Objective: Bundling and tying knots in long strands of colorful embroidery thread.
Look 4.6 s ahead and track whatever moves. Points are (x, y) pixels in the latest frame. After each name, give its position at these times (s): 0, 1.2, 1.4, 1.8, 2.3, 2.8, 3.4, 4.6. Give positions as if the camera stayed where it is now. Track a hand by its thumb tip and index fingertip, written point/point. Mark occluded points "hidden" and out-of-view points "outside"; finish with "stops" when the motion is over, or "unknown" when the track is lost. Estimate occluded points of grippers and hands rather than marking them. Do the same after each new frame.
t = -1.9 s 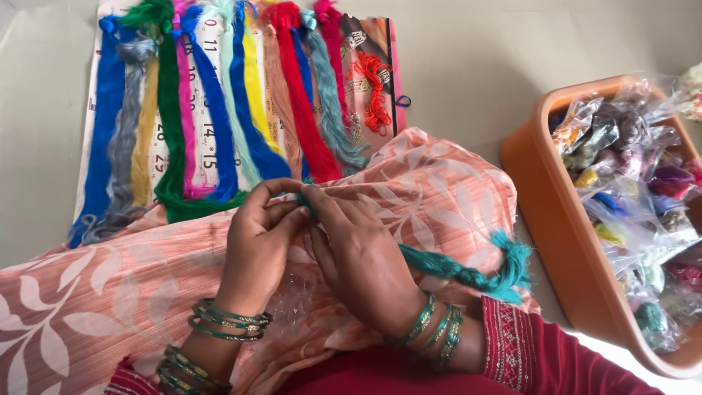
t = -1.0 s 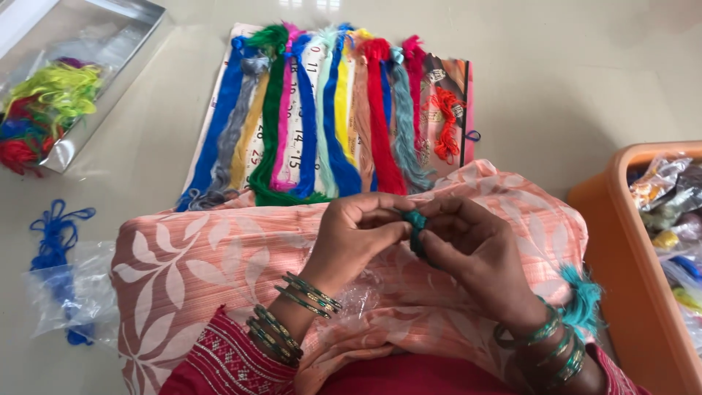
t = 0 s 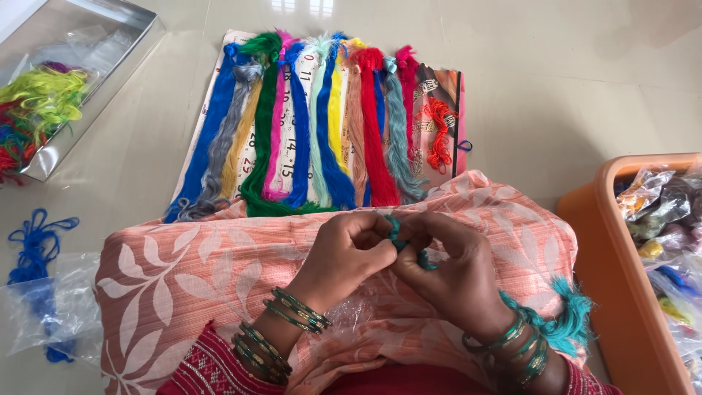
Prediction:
teal thread skein: (417, 252) (528, 310) (397, 236) (410, 247) (414, 259) (404, 266) (410, 221) (474, 248)
left hand: (390, 246)/(391, 243) (392, 245)/(378, 247) (383, 235)/(382, 236) (389, 232)/(389, 234) (376, 222)/(382, 222) (360, 207)/(369, 203) (345, 211)/(353, 170) (431, 240)/(448, 194)
right hand: (405, 248)/(404, 228) (395, 256)/(400, 239) (405, 245)/(403, 232) (395, 251)/(395, 210) (427, 228)/(408, 225) (476, 198)/(473, 160) (444, 230)/(427, 241) (509, 258)/(498, 267)

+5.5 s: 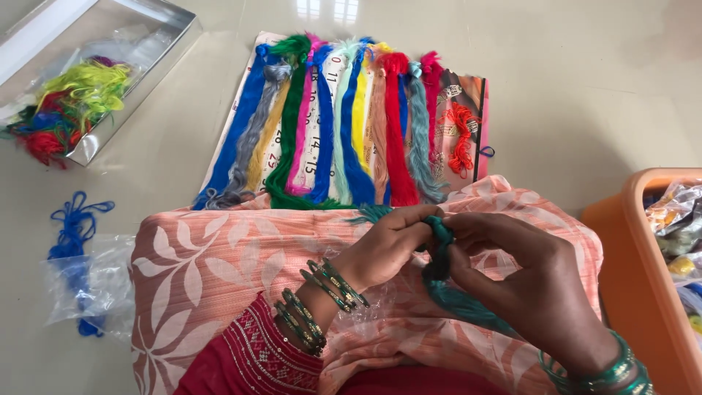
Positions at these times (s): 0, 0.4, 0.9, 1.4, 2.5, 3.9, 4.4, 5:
teal thread skein: (438, 269) (434, 272) (438, 269) (450, 291) (422, 281) (426, 260) (437, 253) (445, 255)
left hand: (430, 229)/(448, 234) (431, 227)/(454, 223) (443, 229)/(436, 195) (455, 247)/(437, 227) (436, 250)/(419, 254) (416, 215)/(428, 228) (432, 214)/(442, 222) (426, 237)/(431, 231)
right hand: (453, 260)/(448, 219) (445, 249)/(448, 224) (456, 238)/(468, 222) (456, 253)/(463, 227) (458, 259)/(449, 222) (451, 259)/(445, 217) (466, 240)/(459, 212) (503, 226)/(488, 235)

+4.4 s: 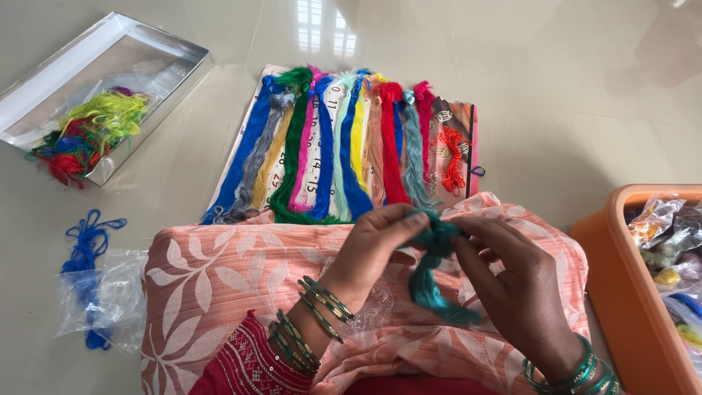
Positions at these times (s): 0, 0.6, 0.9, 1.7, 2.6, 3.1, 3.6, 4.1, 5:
teal thread skein: (432, 261) (440, 264) (427, 265) (475, 243) (433, 173) (421, 132) (373, 132) (396, 75) (438, 94)
left hand: (426, 225)/(436, 232) (421, 248)/(426, 242) (417, 244)/(424, 234) (416, 251)/(424, 250) (396, 191)/(392, 196) (365, 199)/(356, 169) (371, 181)/(343, 128) (355, 142)/(357, 134) (400, 158)/(369, 82)
right hand: (458, 248)/(451, 223) (493, 234)/(479, 243) (452, 277)/(445, 243) (563, 206)/(541, 200) (491, 155)/(467, 145) (447, 56)/(427, 65) (378, 57)/(366, 68) outside outside

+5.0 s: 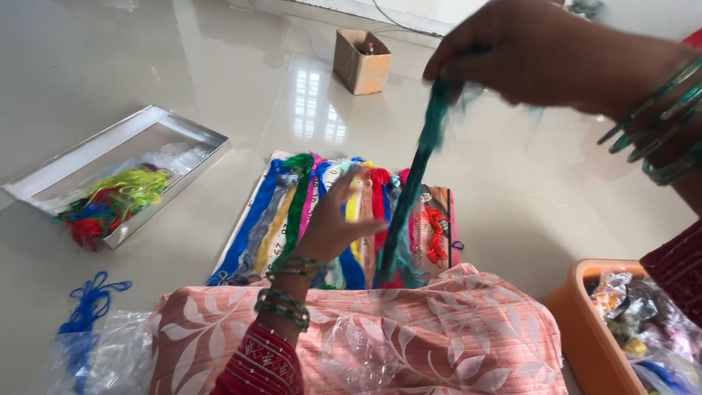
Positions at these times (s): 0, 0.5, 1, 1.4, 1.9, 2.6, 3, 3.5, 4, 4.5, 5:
teal thread skein: (415, 181) (404, 144) (412, 144) (330, 220) (344, 216) stops
slate-blue thread skein: hidden hidden hidden hidden hidden hidden hidden (683, 365) (685, 344) (481, 264) (388, 287)
small clear plastic bag: hidden hidden hidden hidden hidden hidden hidden (689, 362) (700, 346) (507, 243) (409, 268)
left hand: (386, 232)/(359, 170) (368, 207)/(376, 212) (366, 265)/(363, 267) (364, 300)/(362, 304) (353, 297)/(351, 301) (334, 275)/(329, 269) (319, 269)/(307, 259) (315, 264)/(308, 259) (322, 267)/(316, 261) (421, 264)/(442, 274) (383, 274)/(371, 291)
right hand: (447, 70)/(433, 75) (439, 29)/(426, 38) (472, 27)/(462, 36) (357, 141)/(332, 141) (377, 169)/(376, 167) outside outside (677, 386)/outside outside (549, 267)/(533, 263) (439, 288)/(426, 284)

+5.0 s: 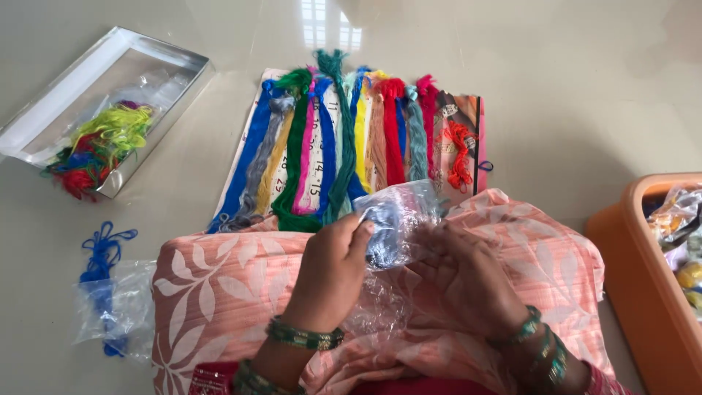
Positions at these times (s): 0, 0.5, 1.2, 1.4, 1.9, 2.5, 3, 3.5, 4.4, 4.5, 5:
slate-blue thread skein: (382, 233) (438, 268) (407, 260) (393, 254) (388, 233) (498, 277) (501, 248) (459, 254) (434, 261) stops
small clear plastic bag: (397, 219) (456, 237) (355, 305) stops
left hand: (372, 222)/(362, 238) (439, 225)/(422, 248) (357, 252)/(348, 212) (383, 246)/(381, 239) (318, 217)/(327, 244) (462, 276)/(462, 251) (489, 271)/(484, 264) (450, 240)/(465, 243) (445, 251)/(449, 257) (436, 247)/(446, 251) (433, 253)/(440, 258)
right hand: (440, 232)/(426, 228) (458, 220)/(415, 224) (414, 264)/(397, 233) (394, 262)/(390, 227) (450, 240)/(430, 238) (540, 270)/(527, 271) (564, 250)/(562, 223) (497, 244)/(474, 235) (462, 261)/(456, 243) (462, 260)/(456, 244) (458, 268)/(456, 245)

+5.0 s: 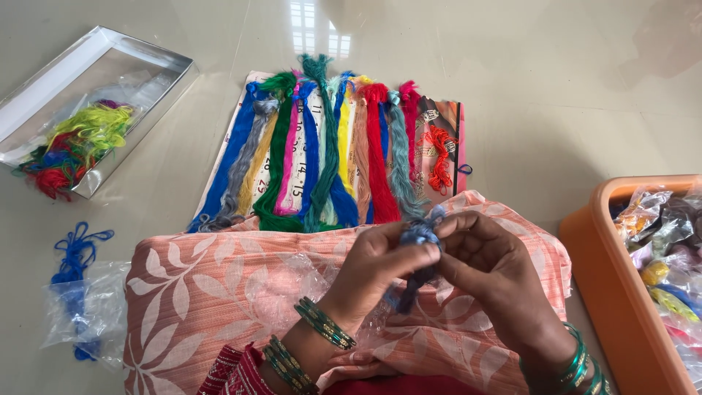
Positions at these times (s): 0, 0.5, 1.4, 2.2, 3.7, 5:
slate-blue thread skein: (419, 250) (429, 265) (395, 240) (454, 238) (477, 239) (439, 252)
left hand: (416, 243)/(423, 249) (412, 249)/(427, 238) (358, 209)/(374, 215) (418, 252)/(412, 240) (373, 218)/(376, 211) (419, 239)/(410, 228)
right hand: (439, 257)/(438, 236) (448, 258)/(439, 246) (472, 227)/(458, 228) (552, 250)/(530, 249) outside/(691, 255) (432, 230)/(419, 234)

